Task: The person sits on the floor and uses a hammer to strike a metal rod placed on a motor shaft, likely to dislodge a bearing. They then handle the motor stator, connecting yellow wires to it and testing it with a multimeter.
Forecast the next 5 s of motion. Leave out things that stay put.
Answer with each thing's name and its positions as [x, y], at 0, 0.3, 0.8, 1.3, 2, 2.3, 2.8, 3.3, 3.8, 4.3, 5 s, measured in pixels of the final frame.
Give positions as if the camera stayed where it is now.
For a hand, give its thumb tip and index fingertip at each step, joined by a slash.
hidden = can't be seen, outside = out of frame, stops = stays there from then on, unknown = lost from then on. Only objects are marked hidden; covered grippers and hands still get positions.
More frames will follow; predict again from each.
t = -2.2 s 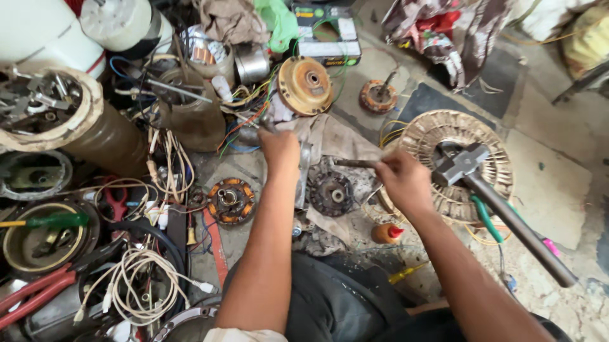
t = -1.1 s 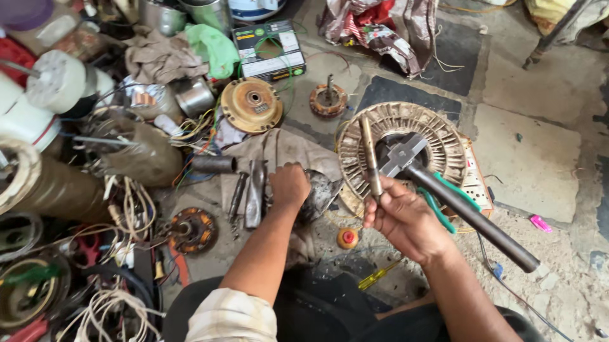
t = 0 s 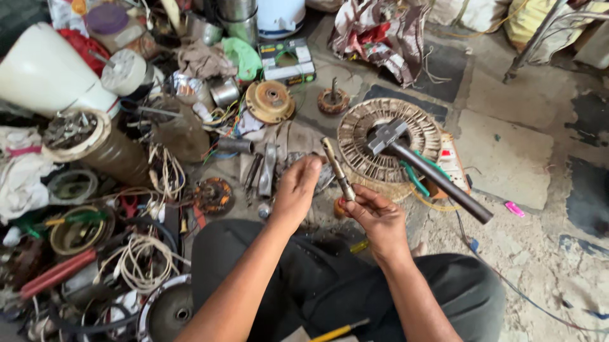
steel motor shaft: [338, 171] [329, 184] [325, 185] [327, 205] [243, 158] [249, 157] [245, 162] stops
left hand: [315, 163]/[322, 165] [313, 165]/[325, 170] [307, 165]/[321, 169] [330, 202]/[331, 202] [249, 170]/[245, 170] [249, 172]/[240, 160] [297, 176]/[295, 168] [294, 182]/[297, 181] [288, 141]/[287, 144] [254, 130]/[258, 132] [248, 158]/[244, 155]
right hand: [350, 203]/[354, 185] [344, 217]/[350, 196] [345, 219]/[349, 209] [353, 229]/[350, 218] [388, 213]/[389, 204] [389, 212]/[388, 206] stops

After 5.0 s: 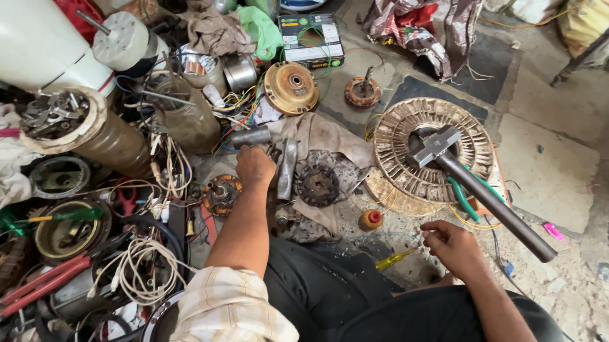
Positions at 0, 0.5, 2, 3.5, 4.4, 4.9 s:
steel hammer: [478, 188] [477, 182] [541, 235] [535, 235] stops
green-handled pliers: [465, 197] [465, 197] [528, 239] [532, 245] stops
small copper-wound stator with shaft: [363, 92] [363, 92] [363, 92] [423, 150] [446, 168] [440, 167]
large ribbed plastic spool: [433, 150] [433, 150] [433, 150] [426, 167] [431, 174] [433, 174]
left hand: [267, 157]/[262, 154] [298, 153]/[294, 146] [324, 149]/[323, 139] [427, 131]/[426, 126] [458, 159]/[463, 147] [423, 160]/[426, 149]
right hand: [426, 236]/[423, 229] [454, 206]/[490, 172] [513, 244]/[540, 258] [467, 201]/[490, 194] [478, 193]/[491, 187] [480, 196]/[492, 186]

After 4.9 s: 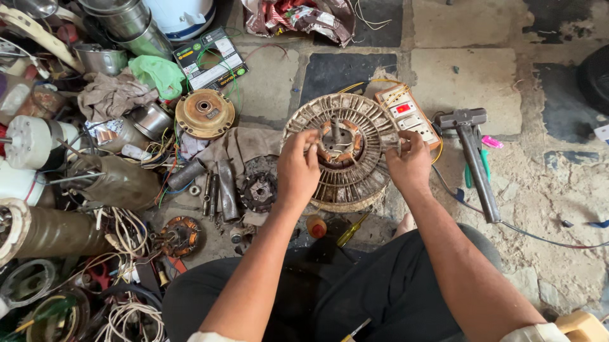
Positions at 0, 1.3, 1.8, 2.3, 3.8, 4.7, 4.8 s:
left hand: [317, 145]/[316, 133] [348, 165]/[333, 156] [340, 160]/[333, 158] [325, 152]/[324, 153] [327, 152]/[323, 153] [337, 160]/[329, 146] [340, 161]/[332, 148]
right hand: [394, 151]/[403, 137] [391, 152]/[403, 137] [391, 152]/[403, 137] [390, 152]/[403, 137] [366, 146]/[366, 133] [354, 141]/[356, 135] [353, 141]/[355, 136]

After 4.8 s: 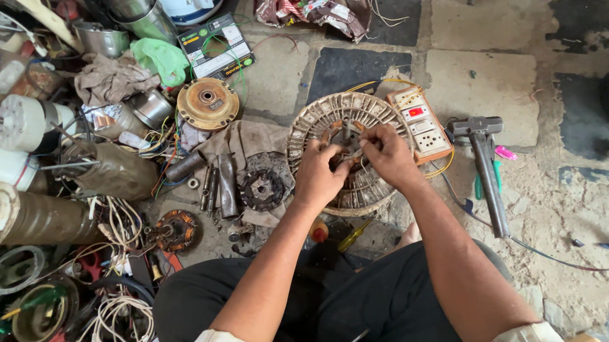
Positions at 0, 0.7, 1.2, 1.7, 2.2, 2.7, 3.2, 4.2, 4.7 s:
long yellow screwdriver with green handle: outside outside outside outside outside outside outside [301, 250] [301, 200]
left hand: [349, 164]/[341, 151] [344, 157]/[339, 154] [335, 150]/[333, 152] [340, 156]/[337, 155] [291, 170]/[285, 161] [233, 184]/[227, 172] [232, 172]/[228, 165] [201, 179]/[195, 177] [205, 185]/[195, 180]
right hand: [363, 144]/[365, 138] [370, 137]/[371, 134] [373, 134]/[372, 136] [378, 132]/[378, 131] [345, 323]/[342, 307] outside outside unknown

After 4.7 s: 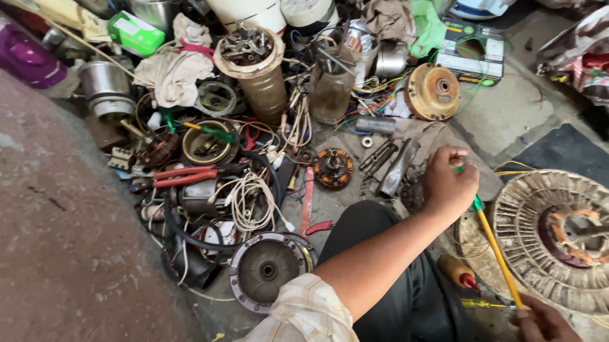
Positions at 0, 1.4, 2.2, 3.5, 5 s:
dark metal punch rod: [381, 161] [381, 161] [381, 161] hidden [324, 26]
long yellow screwdriver with green handle: [490, 237] [452, 206] [458, 202] stops
left hand: [470, 165]/[462, 154] [484, 179]/[474, 180] [471, 180]/[463, 167] [387, 143]/[386, 145] [344, 32]/[331, 22]
right hand: [517, 308]/[522, 297] [587, 299]/[599, 294] [600, 324]/[608, 315] [577, 310]/[589, 309] [574, 312]/[582, 315]

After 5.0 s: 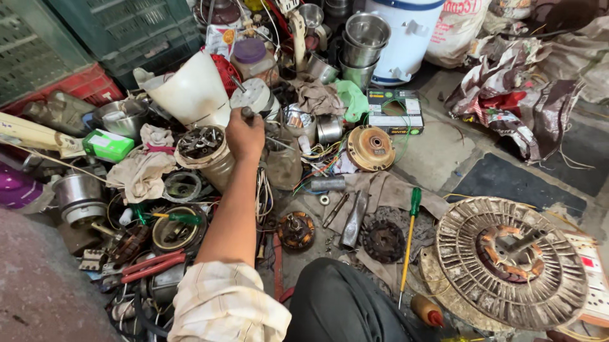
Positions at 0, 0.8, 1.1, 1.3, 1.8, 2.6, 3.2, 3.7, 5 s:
black slotted stator core: [383, 240] [383, 240] [383, 240] [383, 240] [383, 240] [383, 240] [391, 232] [398, 225] [403, 231]
left hand: [262, 116]/[250, 111] [335, 193]/[335, 193] [335, 197]/[335, 195] [335, 199]/[335, 198] [282, 190]/[288, 182] [289, 245]/[278, 234] [410, 225]/[412, 217] [413, 257]/[405, 241] [417, 226]/[419, 215]
right hand: [536, 321]/[546, 322] [540, 331]/[548, 327] [537, 329]/[549, 327] [539, 329]/[552, 327] [543, 326]/[553, 324] outside outside outside outside

